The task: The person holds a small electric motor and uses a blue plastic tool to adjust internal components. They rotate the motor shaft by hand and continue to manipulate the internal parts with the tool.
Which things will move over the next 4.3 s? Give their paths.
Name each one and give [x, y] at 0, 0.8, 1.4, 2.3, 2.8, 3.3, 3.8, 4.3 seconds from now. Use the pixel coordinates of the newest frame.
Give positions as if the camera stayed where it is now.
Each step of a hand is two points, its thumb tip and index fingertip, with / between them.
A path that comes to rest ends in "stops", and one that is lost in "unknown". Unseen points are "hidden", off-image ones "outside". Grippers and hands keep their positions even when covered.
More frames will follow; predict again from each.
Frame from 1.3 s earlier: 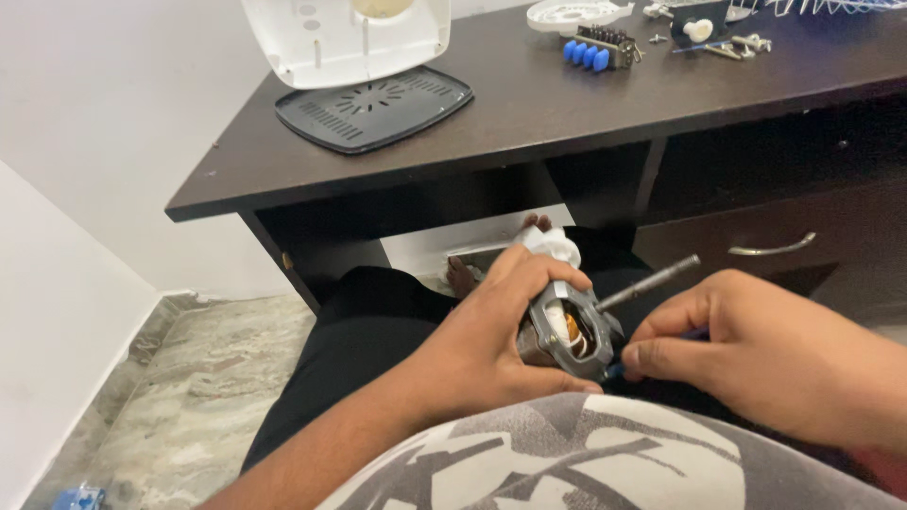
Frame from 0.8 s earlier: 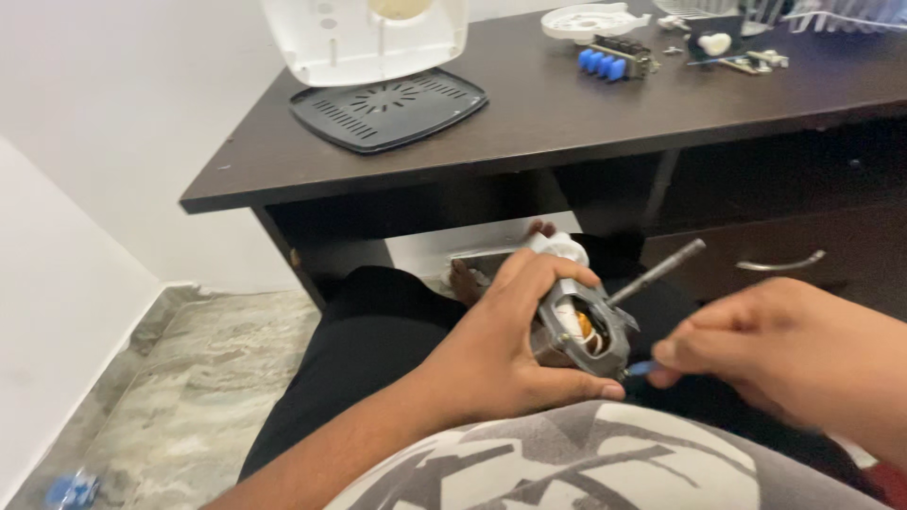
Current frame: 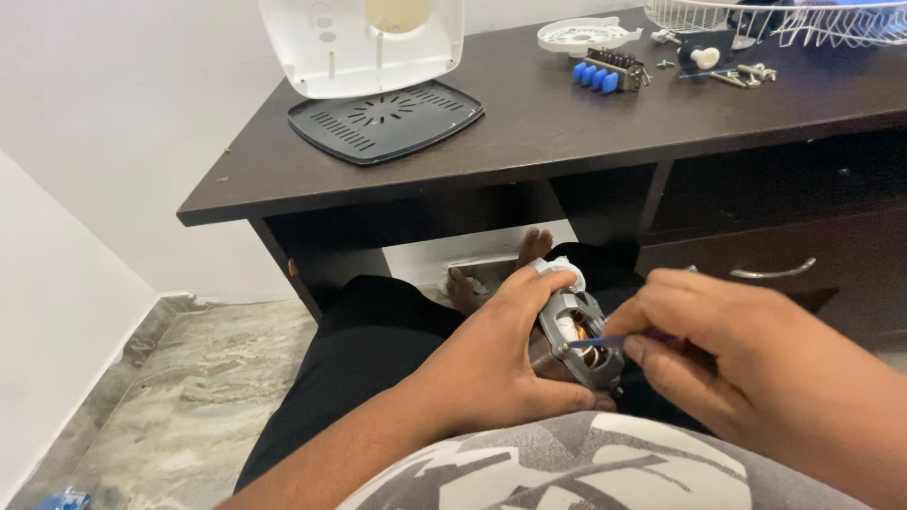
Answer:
small electric fan motor: [575, 337] [616, 342] [635, 346] stops
thin blue plastic tool: [601, 343] [656, 367] [674, 385] [665, 384] [663, 378] [662, 373] [656, 370] [649, 366]
left hand: [604, 413]/[570, 272] [640, 417]/[632, 286] [630, 411]/[656, 283] [632, 417]/[651, 287] [636, 412]/[642, 283] stops
right hand: [627, 356]/[619, 336] [697, 372]/[681, 381] [695, 400]/[701, 408] [687, 398]/[694, 414] [704, 415]/[659, 353] [668, 389]/[671, 389] [686, 413]/[665, 362] [666, 383]/[680, 376]

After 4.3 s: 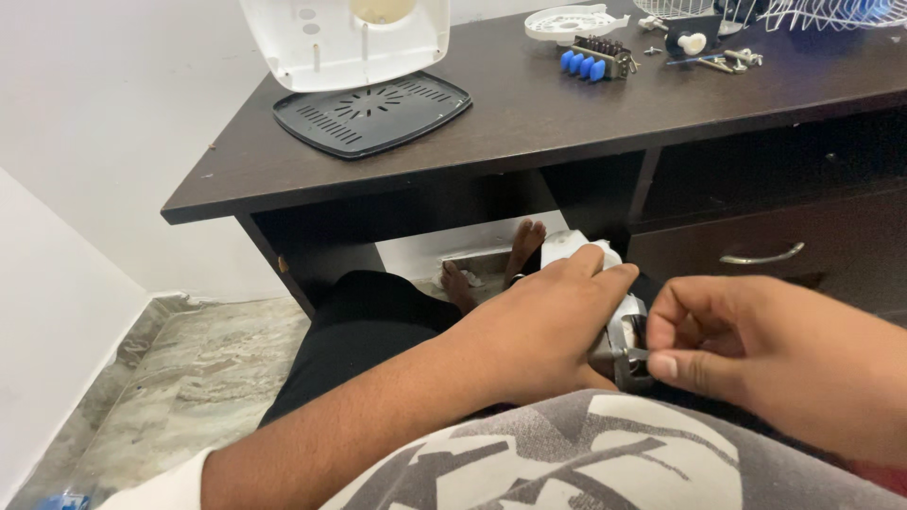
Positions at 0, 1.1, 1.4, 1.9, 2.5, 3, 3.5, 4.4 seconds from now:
small electric fan motor: [618, 336] [609, 332] [609, 333] [610, 332] [615, 339] [596, 327] [507, 297] [482, 288]
thin blue plastic tool: [639, 354] hidden hidden hidden hidden hidden [689, 338] [702, 287]
left hand: [622, 402]/[627, 268] [618, 410]/[614, 271] [615, 409]/[614, 271] [616, 411]/[613, 275] [605, 396]/[618, 286] [588, 405]/[597, 272] [540, 316]/[522, 254] [422, 229]/[489, 246]
right hand: [656, 370]/[670, 364] [677, 382]/[637, 334] [677, 366]/[637, 330] [653, 362]/[647, 349] [640, 367]/[648, 364] [640, 377]/[642, 370] [691, 305]/[653, 287] [616, 248]/[586, 219]

